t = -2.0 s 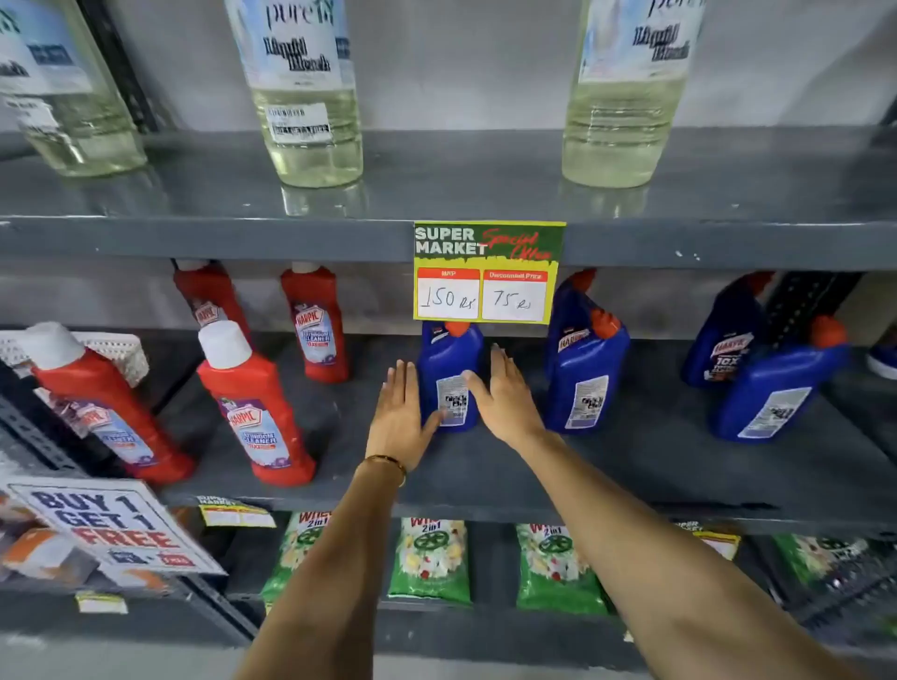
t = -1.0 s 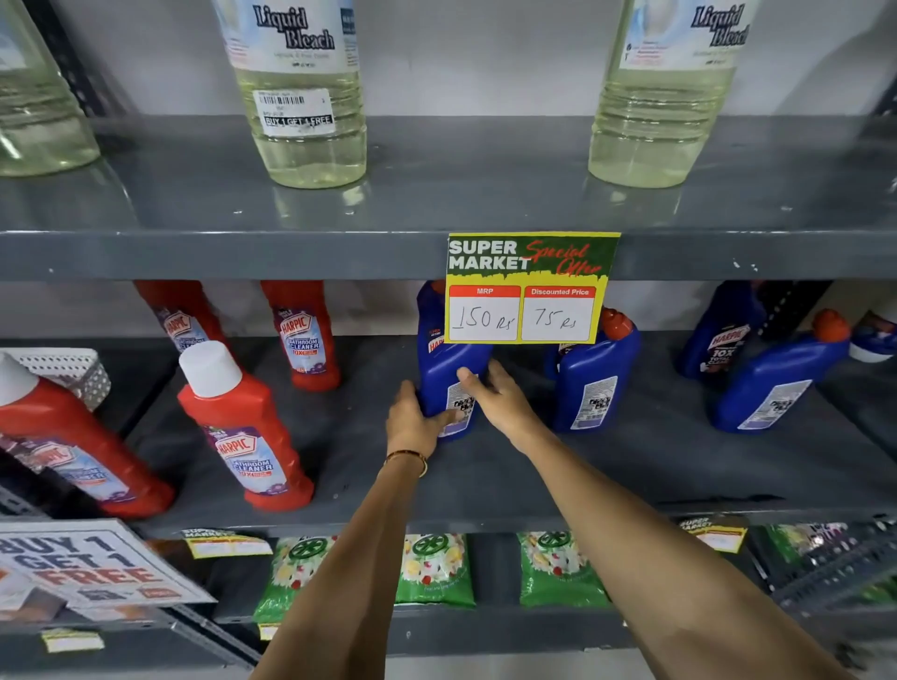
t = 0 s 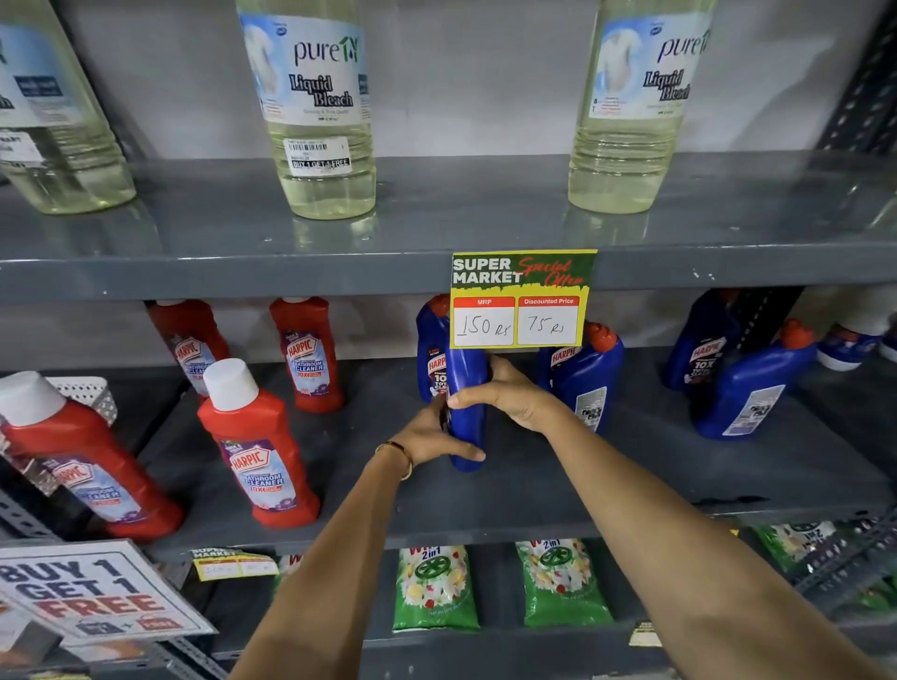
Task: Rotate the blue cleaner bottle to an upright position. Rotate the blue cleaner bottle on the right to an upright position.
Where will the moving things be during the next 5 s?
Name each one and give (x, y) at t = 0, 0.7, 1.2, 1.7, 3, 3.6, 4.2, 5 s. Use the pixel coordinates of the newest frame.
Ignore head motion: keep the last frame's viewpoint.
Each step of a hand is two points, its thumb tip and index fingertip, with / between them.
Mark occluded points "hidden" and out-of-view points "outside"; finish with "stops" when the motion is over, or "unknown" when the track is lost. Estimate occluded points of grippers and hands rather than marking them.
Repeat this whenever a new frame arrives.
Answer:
blue Harpic cleaner bottle: (468, 397) (457, 395) (451, 402) stops
blue Harpic cleaner bottle: (587, 383) (587, 383) (587, 383) (587, 383) (598, 367) (617, 380) (593, 374) (592, 391)
left hand: (481, 457)/(469, 409) (494, 434)/(430, 421) (480, 433)/(429, 432) (532, 460)/(468, 438) (612, 404)/(570, 403) (633, 446)/(595, 396) (634, 428)/(560, 403) (617, 427)/(568, 420)
right hand: (446, 404)/(446, 366) (453, 407)/(450, 358) (454, 409)/(449, 361) (560, 397)/(579, 380) (586, 371)/(588, 345) (608, 387)/(607, 351) (608, 391)/(595, 355) (623, 393)/(624, 353)

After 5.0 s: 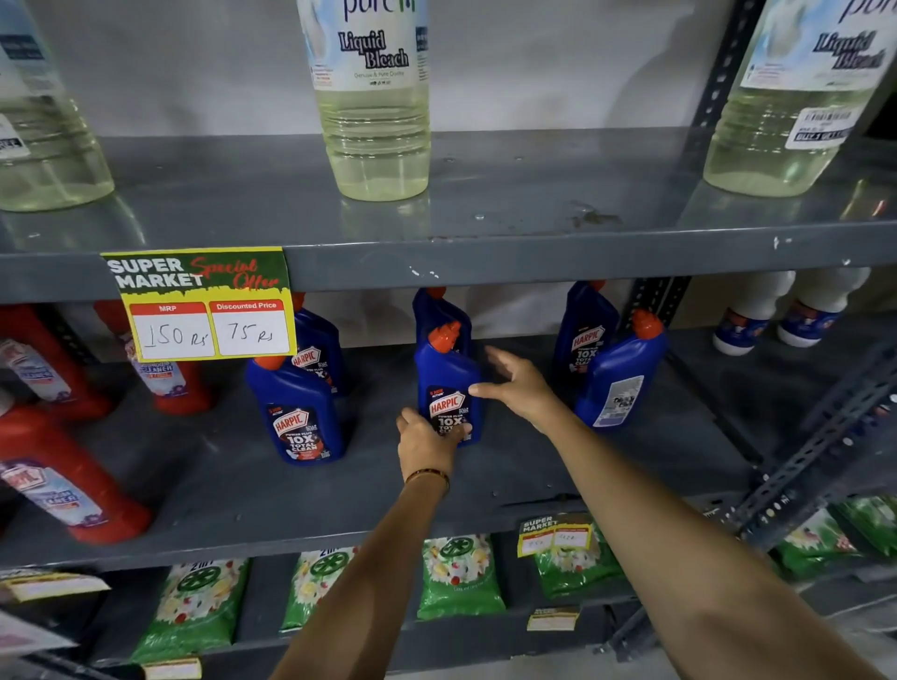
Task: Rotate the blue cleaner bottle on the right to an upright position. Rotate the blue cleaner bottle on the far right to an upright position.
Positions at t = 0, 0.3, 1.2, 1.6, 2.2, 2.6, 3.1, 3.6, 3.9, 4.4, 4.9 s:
blue Harpic cleaner bottle: (621, 374) (621, 374) (617, 373) (628, 359) (634, 380) (625, 371) (615, 372) (617, 374) (613, 372) (634, 400) (647, 422)
left hand: (469, 426)/(425, 419) (508, 450)/(467, 438) (611, 410)/(591, 396) (635, 395)/(600, 386) (653, 440)/(627, 397) (660, 414)/(588, 391) (605, 405)/(575, 400) (574, 379)/(578, 396) (619, 374)/(577, 396) (641, 412)/(615, 422) (640, 436)/(617, 447)
right hand: (471, 390)/(485, 347) (529, 389)/(562, 365) (618, 374)/(626, 366) (613, 347)/(622, 333) (638, 381)/(619, 350) (631, 376)/(619, 340) (629, 374)/(608, 332) (646, 375)/(622, 387) (632, 379)/(618, 386) (653, 406)/(633, 411) (681, 425)/(648, 431)

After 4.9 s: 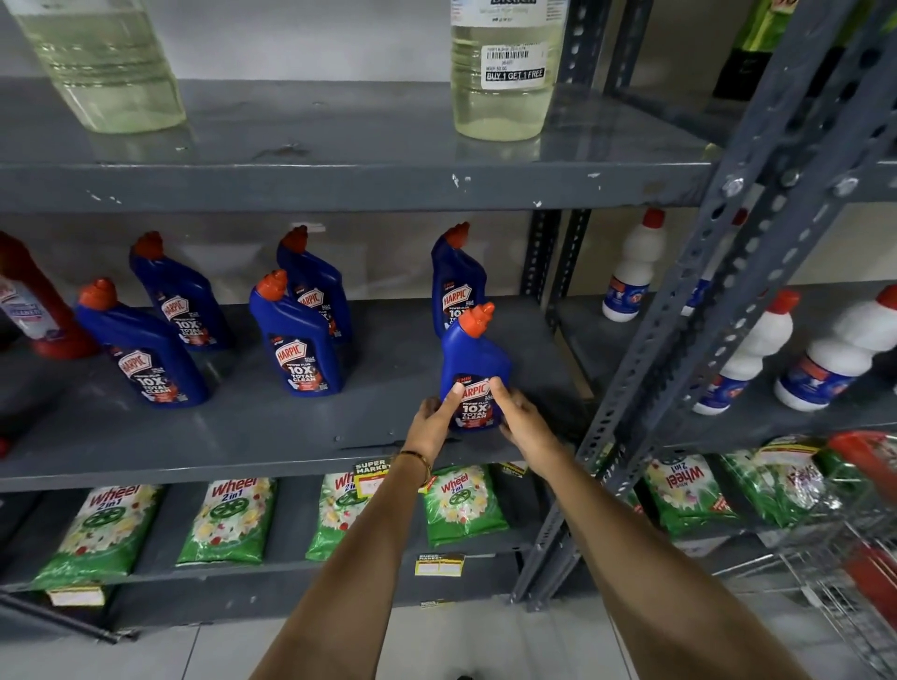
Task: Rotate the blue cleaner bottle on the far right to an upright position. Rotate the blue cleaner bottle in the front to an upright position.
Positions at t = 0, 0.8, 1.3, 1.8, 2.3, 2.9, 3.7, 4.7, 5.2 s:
blue Harpic cleaner bottle: (296, 339) (296, 339) (296, 339) (296, 339) (298, 343) (288, 380) (282, 386) (271, 386) (271, 386)
left hand: (464, 386)/(458, 398) (430, 392)/(433, 402) (312, 378)/(321, 388) (260, 342)/(277, 354) (274, 349)/(293, 364) (263, 389)/(281, 404) (261, 405)/(279, 422) (102, 381)/(136, 392) (122, 360)/(143, 365)
right hand: (486, 373)/(486, 383) (493, 397)/(495, 411) (380, 384)/(381, 400) (313, 338)/(336, 342) (311, 338)/(321, 351) (310, 378)/(329, 387) (307, 397)/(320, 409) (165, 390)/(208, 399) (152, 364)/(195, 365)

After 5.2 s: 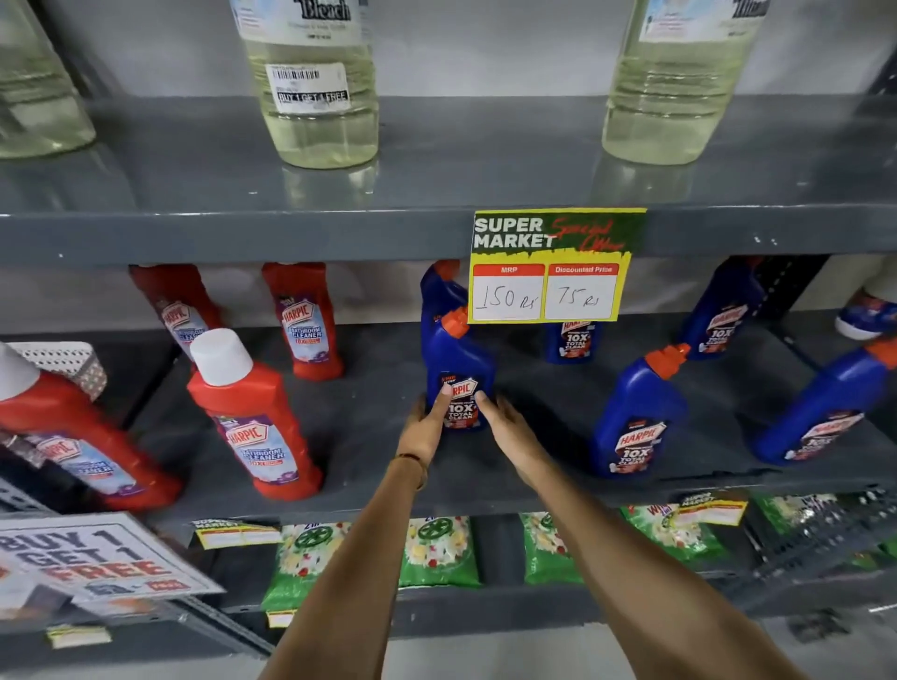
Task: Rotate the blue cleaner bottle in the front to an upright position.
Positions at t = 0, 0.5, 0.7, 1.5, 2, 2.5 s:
blue Harpic cleaner bottle: (460, 376) (465, 401) (468, 416) stops
left hand: (449, 386)/(439, 389) (456, 417)/(448, 420) (455, 432)/(449, 438) (454, 436)/(447, 446) (450, 443)/(443, 452) (453, 460)/(446, 464)
right hand: (476, 390)/(486, 389) (484, 425)/(493, 418) (480, 444)/(481, 439) (490, 444)/(493, 437) (488, 451)/(491, 444) (491, 458)/(502, 451)

